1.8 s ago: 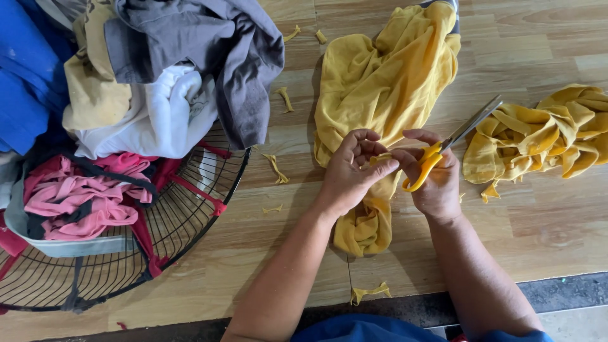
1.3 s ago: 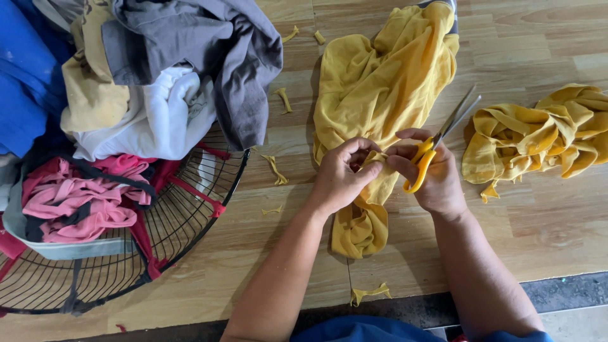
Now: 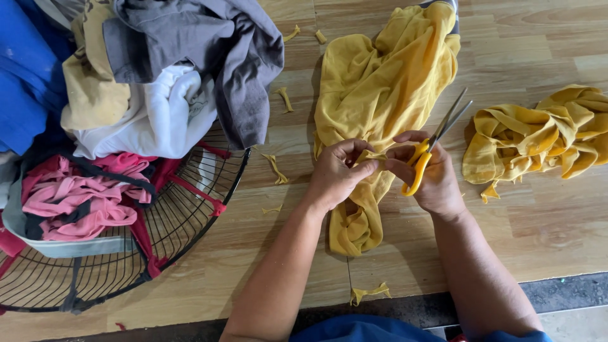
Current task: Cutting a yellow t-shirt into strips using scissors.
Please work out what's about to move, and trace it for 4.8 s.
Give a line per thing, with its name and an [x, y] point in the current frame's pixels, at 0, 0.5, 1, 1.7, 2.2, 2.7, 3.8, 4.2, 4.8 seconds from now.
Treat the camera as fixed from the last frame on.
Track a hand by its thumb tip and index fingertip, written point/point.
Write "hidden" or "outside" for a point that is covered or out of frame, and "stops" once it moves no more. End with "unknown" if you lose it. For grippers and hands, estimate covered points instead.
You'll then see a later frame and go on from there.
yellow-handled scissors: [429, 148] [428, 148] [425, 152] [426, 151] [437, 145] [431, 147] [391, 182] [382, 181] [385, 183]
left hand: [379, 166]/[376, 155] [380, 169]/[379, 145] [384, 167]/[387, 153] [388, 166]/[383, 157] [387, 169]/[382, 165] [387, 173]/[379, 165] [372, 151]/[360, 133] [373, 149]/[360, 132] [369, 151]/[355, 129]
right hand: [383, 166]/[397, 138] [386, 170]/[397, 140] [387, 170]/[395, 141] [387, 167]/[397, 139] [394, 160]/[406, 132] [387, 164]/[400, 132] [377, 213]/[370, 175] [365, 208]/[369, 189] [369, 211]/[365, 188]

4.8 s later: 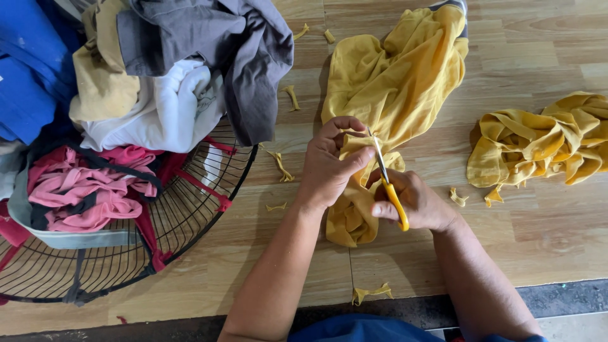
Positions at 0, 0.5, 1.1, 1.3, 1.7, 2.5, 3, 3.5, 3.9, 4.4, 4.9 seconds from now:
yellow-handled scissors: [389, 184] [388, 182] [388, 183] [390, 184] [391, 182] [389, 179] [391, 179] [395, 180] stops
left hand: [376, 152]/[362, 129] [373, 150]/[361, 131] [366, 150]/[350, 128] [366, 154]/[347, 125] [366, 157]/[351, 124] [363, 151]/[358, 139] [361, 149]/[347, 127] [368, 159]/[354, 121] [368, 156]/[363, 148] [366, 153]/[356, 129] [361, 163]/[353, 126]
right hand: [372, 212]/[368, 189] [372, 204]/[369, 189] [374, 208]/[371, 195] [375, 211]/[370, 191] [378, 208]/[372, 184] [371, 208]/[375, 165] [380, 210]/[375, 179] [386, 216]/[383, 185] [392, 209]/[392, 187] [390, 208]/[392, 189] [387, 212]/[402, 198]

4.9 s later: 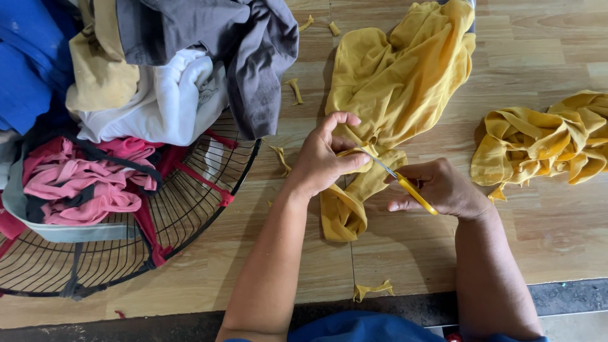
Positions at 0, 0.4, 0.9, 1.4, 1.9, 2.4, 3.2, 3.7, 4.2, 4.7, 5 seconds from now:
yellow-handled scissors: [400, 178] [396, 177] [393, 184] [391, 189] [414, 150] [438, 150] [448, 150] [440, 160] [413, 178] [438, 150] [434, 151]
left hand: [365, 161]/[358, 122] [369, 165]/[362, 123] [370, 176]/[362, 112] [373, 185]/[368, 112] [387, 151]/[370, 116] [386, 151]/[372, 115] [384, 156]/[370, 114] [387, 158]/[378, 134] [379, 151]/[363, 122] [384, 163]/[376, 124] [385, 160]/[383, 127]
right hand: [390, 211]/[405, 197] [386, 214]/[394, 186] [387, 220]/[386, 180] [384, 223]/[382, 183] [373, 172]/[381, 142] [392, 157]/[412, 137] [402, 158]/[420, 126] [392, 157]/[415, 134] [389, 165]/[397, 137] [387, 166]/[403, 136] [390, 168]/[403, 136]

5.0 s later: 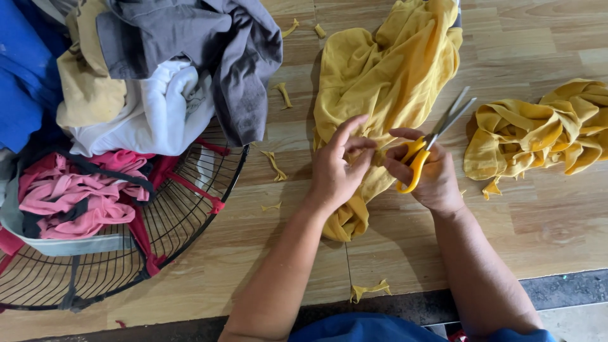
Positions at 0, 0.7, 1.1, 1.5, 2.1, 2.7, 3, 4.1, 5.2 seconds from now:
yellow-handled scissors: [426, 145] [444, 149] [432, 150] [423, 150] [386, 167] [377, 175] [378, 175] [380, 177] [419, 142]
left hand: [376, 157]/[372, 124] [397, 161]/[386, 130] [385, 153]/[375, 138] [374, 164]/[369, 142] [364, 146]/[357, 119] [361, 144]/[342, 111] [361, 145]/[340, 108] [364, 153]/[343, 106] [372, 145]/[337, 99]
right hand: [383, 165]/[394, 132] [399, 156]/[410, 143] [386, 156]/[397, 148] [373, 162]/[387, 145] [357, 190]/[357, 176] [357, 210]/[358, 164] [359, 202]/[358, 172] [363, 202]/[362, 181] [377, 154]/[390, 138]

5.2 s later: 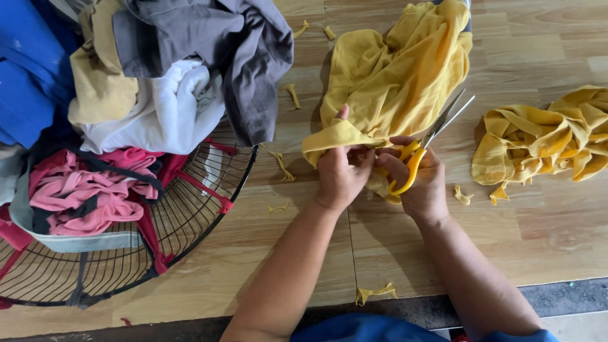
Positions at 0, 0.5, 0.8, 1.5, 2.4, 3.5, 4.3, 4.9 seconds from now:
yellow-handled scissors: [422, 147] [426, 148] [424, 150] [407, 155] [387, 182] [392, 182] [389, 179] [412, 150]
left hand: [376, 149]/[343, 104] [385, 159]/[346, 111] [369, 152]/[351, 121] [367, 156]/[351, 119] [351, 147]/[331, 102] [367, 154]/[351, 105] [367, 156]/[349, 108] [365, 150]/[361, 141]
right hand: [380, 159]/[393, 143] [381, 156]/[396, 146] [379, 162]/[394, 147] [377, 184]/[378, 161] [381, 206]/[377, 202] [377, 216]/[375, 190] [374, 207]/[374, 193] [388, 175]/[388, 160]

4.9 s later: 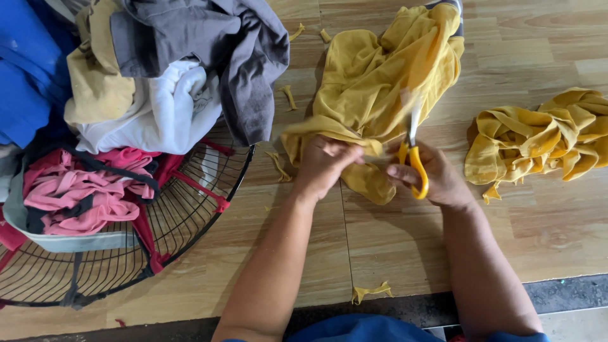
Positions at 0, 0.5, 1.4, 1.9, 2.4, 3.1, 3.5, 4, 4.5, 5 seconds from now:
yellow-handled scissors: [412, 147] [434, 136] [417, 150] [437, 147] [484, 155] [497, 141] [447, 131] [418, 102] [473, 99] [394, 34]
long yellow fabric strip: [347, 152] [355, 148] [368, 167] [392, 155] [429, 184] [485, 131] [522, 149] stops
left hand: [365, 147]/[361, 138] [321, 123]/[335, 122] [387, 195]/[391, 127] [401, 158]/[414, 165] [399, 182]/[383, 126] [353, 138]/[351, 137] [369, 144]/[335, 136] [300, 109]/[297, 119] [324, 124]/[302, 92] [319, 121]/[320, 114]
right hand: [388, 173]/[388, 157] [401, 153]/[408, 136] [380, 174]/[393, 136] [399, 165]/[411, 143] [456, 189]/[445, 158] [472, 118]/[501, 111] [409, 135]/[461, 107] [392, 117]/[425, 82] [452, 92]/[485, 71] [406, 52]/[408, 30]

